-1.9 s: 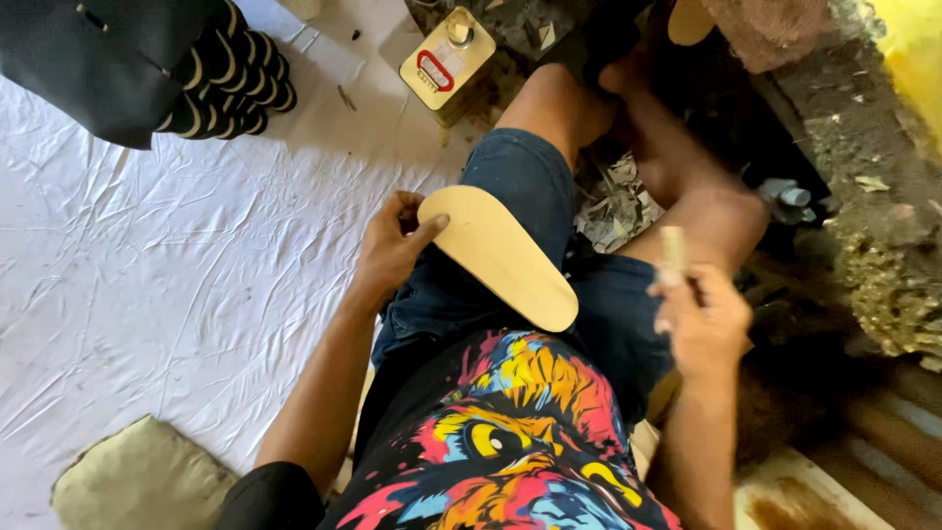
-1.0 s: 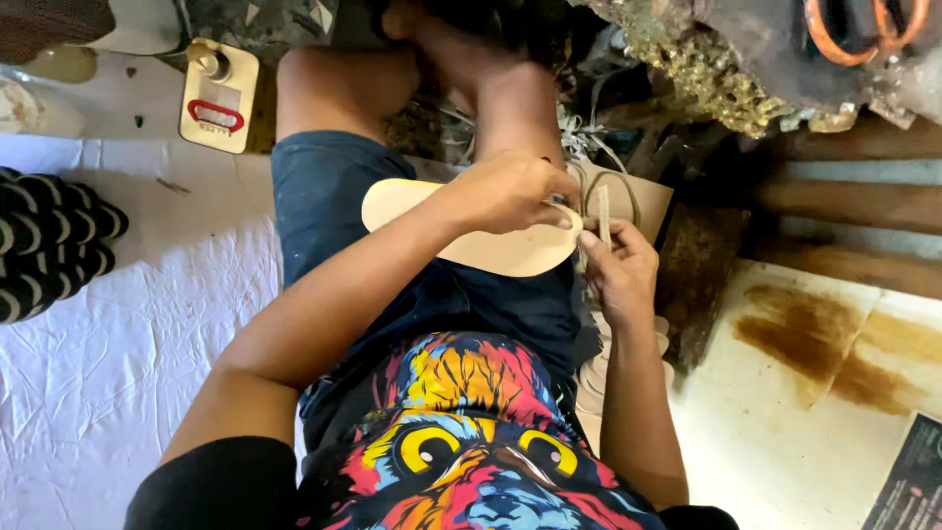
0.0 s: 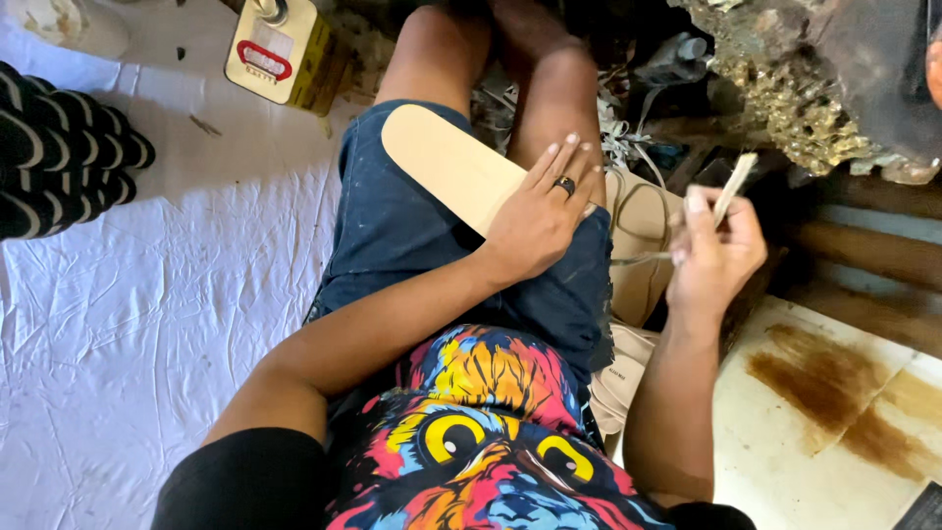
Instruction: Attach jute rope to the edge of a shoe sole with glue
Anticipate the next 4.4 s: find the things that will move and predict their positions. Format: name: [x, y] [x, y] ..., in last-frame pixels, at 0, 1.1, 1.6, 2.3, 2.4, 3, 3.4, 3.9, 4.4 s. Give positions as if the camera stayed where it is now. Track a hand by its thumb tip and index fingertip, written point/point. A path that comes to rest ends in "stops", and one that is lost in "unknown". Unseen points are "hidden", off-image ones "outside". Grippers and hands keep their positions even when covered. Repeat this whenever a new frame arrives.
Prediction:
braided jute rope strip: [720, 212] [546, 119] [690, 213] [565, 220] [552, 216] [547, 214] [577, 238] [567, 217] [568, 217]
left hand: [599, 202]/[601, 167] [600, 195]/[602, 176] [533, 184]/[538, 128] [528, 221]/[522, 201] [526, 218]/[520, 199] [539, 215]/[522, 198] [535, 216]/[528, 201] [533, 211]/[529, 196] [537, 208]/[527, 194]
right hand: [695, 193]/[697, 188] [564, 114]/[579, 115] [693, 221]/[677, 222] [584, 215]/[585, 213] [571, 212]/[570, 213] [560, 206]/[565, 213] [585, 248]/[588, 247] [590, 217]/[588, 228] [585, 217]/[588, 230]

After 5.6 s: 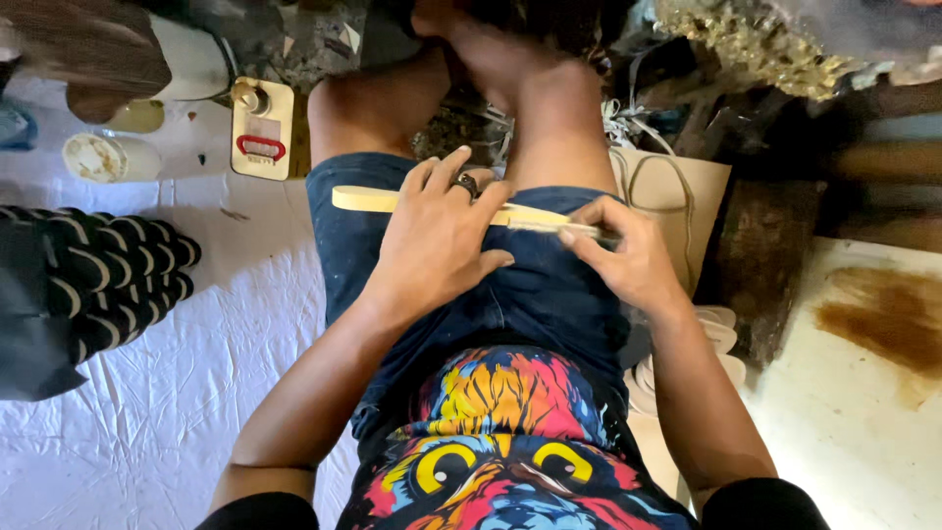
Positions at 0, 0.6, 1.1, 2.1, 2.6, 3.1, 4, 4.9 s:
tan shoe sole: [452, 208] [472, 240] [459, 258] [507, 248] [502, 238] [500, 229] [498, 230] [505, 212]
braided jute rope strip: [551, 227] [572, 249] [560, 295] [542, 260] [509, 161] [529, 151] [526, 160] [534, 129]
left hand: [504, 263]/[504, 194] [550, 251]/[559, 229] [513, 292]/[527, 277] [518, 270]/[511, 246] [502, 185]/[493, 137] [489, 175]/[494, 136] [489, 172]/[479, 129] [490, 168]/[443, 98]
right hand: [565, 236]/[578, 231] [586, 258]/[591, 249] [611, 292]/[616, 303] [577, 239]/[583, 267] [532, 156]/[546, 185] [561, 142]/[583, 180] [553, 161]/[563, 196] [524, 167]/[525, 108]

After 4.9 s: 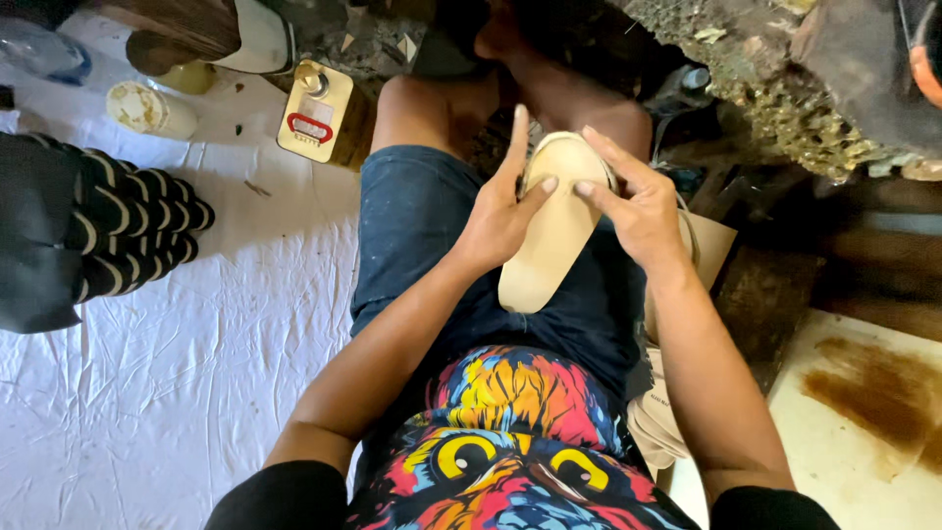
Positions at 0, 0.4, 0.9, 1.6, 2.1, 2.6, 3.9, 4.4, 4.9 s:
tan shoe sole: [553, 222] [545, 219] [529, 218] [525, 221] [531, 204] [536, 223] [563, 214] [568, 212] [580, 207]
braided jute rope strip: [596, 152] [593, 157] [577, 167] [567, 178] [568, 147] [518, 236] [574, 243] [577, 238] [594, 228]
left hand: [551, 178]/[522, 108] [554, 166]/[568, 124] [526, 160]/[538, 131] [532, 158]/[533, 131] [503, 140]/[498, 101] [491, 240]/[496, 220] [511, 249]/[515, 240] [532, 250]/[521, 231] [549, 245]/[553, 209]
right hand: [577, 186]/[591, 132] [570, 188]/[578, 123] [604, 198]/[598, 175] [577, 218]/[577, 195] [569, 196]/[582, 154] [538, 233]/[535, 215] [559, 247]/[565, 254] [551, 244]/[555, 253] [613, 230]/[594, 236]

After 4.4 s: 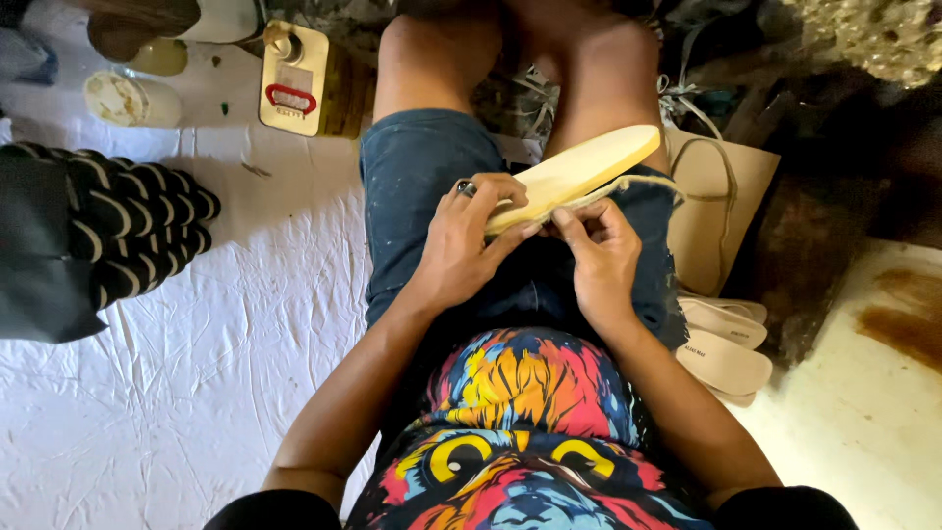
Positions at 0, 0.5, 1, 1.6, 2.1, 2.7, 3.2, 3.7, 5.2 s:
tan shoe sole: [571, 175] [586, 166] [589, 160] [582, 160] [572, 196] [550, 202] [545, 201] [538, 202] [553, 200]
braided jute rope strip: [586, 202] [605, 186] [603, 191] [608, 170] [599, 211] [620, 196] [602, 196] [602, 197] [622, 199]
left hand: [535, 224]/[520, 203] [554, 214]/[556, 171] [555, 206]/[560, 166] [541, 189]/[550, 161] [534, 214]/[542, 201] [597, 219]/[614, 182] [609, 205]/[606, 188] stops
right hand: [559, 209]/[563, 218] [628, 185]/[606, 193] [622, 192]/[632, 184] [629, 176]/[665, 143] [661, 205]/[663, 202] [653, 176]/[657, 183] [616, 196]/[619, 188] [623, 184]/[623, 185] [639, 217]/[658, 195]

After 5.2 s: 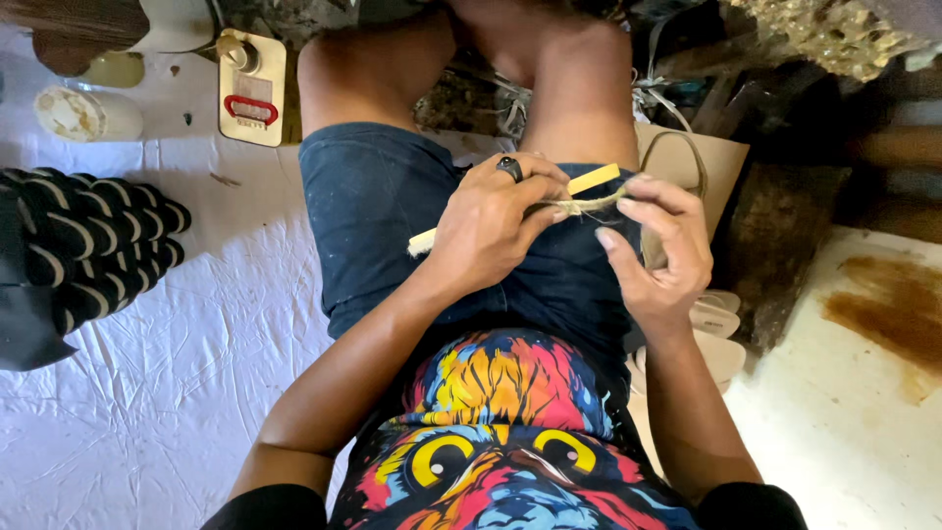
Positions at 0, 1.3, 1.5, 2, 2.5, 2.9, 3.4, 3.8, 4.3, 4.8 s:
tan shoe sole: [515, 208] [514, 205] [515, 206] [515, 206] [511, 207] [513, 211] [514, 212] [513, 209] [509, 199] [490, 182]
braided jute rope strip: [583, 206] [570, 209] [570, 210] [560, 205] [554, 211] [566, 219] [561, 213] [559, 212] [561, 207] [526, 224]
left hand: [573, 209]/[569, 195] [562, 202]/[565, 195] [561, 202]/[558, 193] [566, 210]/[571, 192] [560, 221]/[556, 207] [566, 228]/[568, 221] [566, 220]/[571, 196] [566, 220]/[563, 199] [557, 257]/[557, 223] [518, 215]/[517, 201]
right hand: [600, 225]/[618, 201] [588, 212]/[598, 197] [584, 213]/[595, 198] [588, 211]/[591, 193] [578, 204]/[580, 206] [586, 205]/[580, 217] [581, 220]/[581, 207] [579, 218]/[581, 212] [589, 218]/[592, 212] [591, 211]/[582, 199]

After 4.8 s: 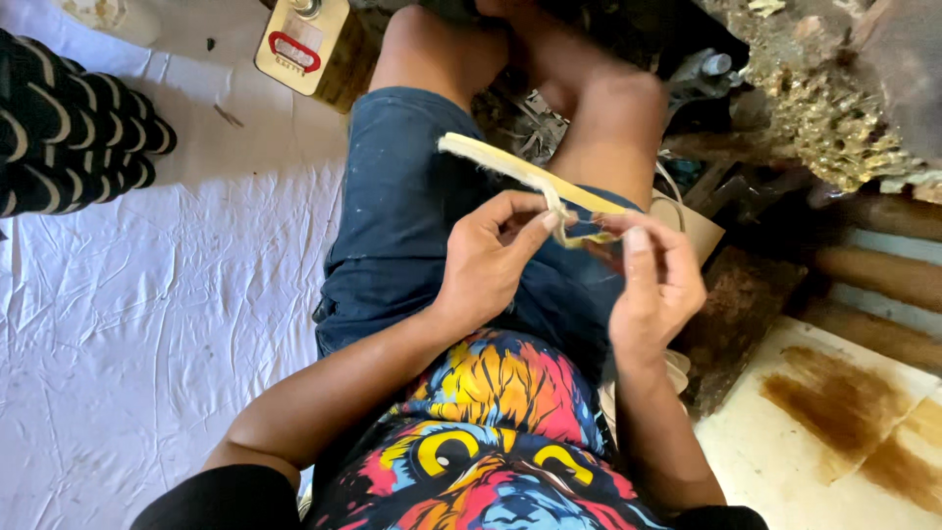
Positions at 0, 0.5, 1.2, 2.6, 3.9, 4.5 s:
braided jute rope strip: [561, 224] [574, 219] [583, 228] stops
left hand: [555, 214]/[555, 203] [566, 224]/[570, 213] [577, 233]/[581, 221] [582, 253]/[587, 221] [578, 237]/[586, 220] [571, 240]/[583, 219]
right hand: [628, 226]/[620, 214] [585, 220]/[591, 226] [612, 230]/[615, 205] [604, 231]/[606, 232] [602, 215]/[603, 221] [605, 224]/[604, 232]

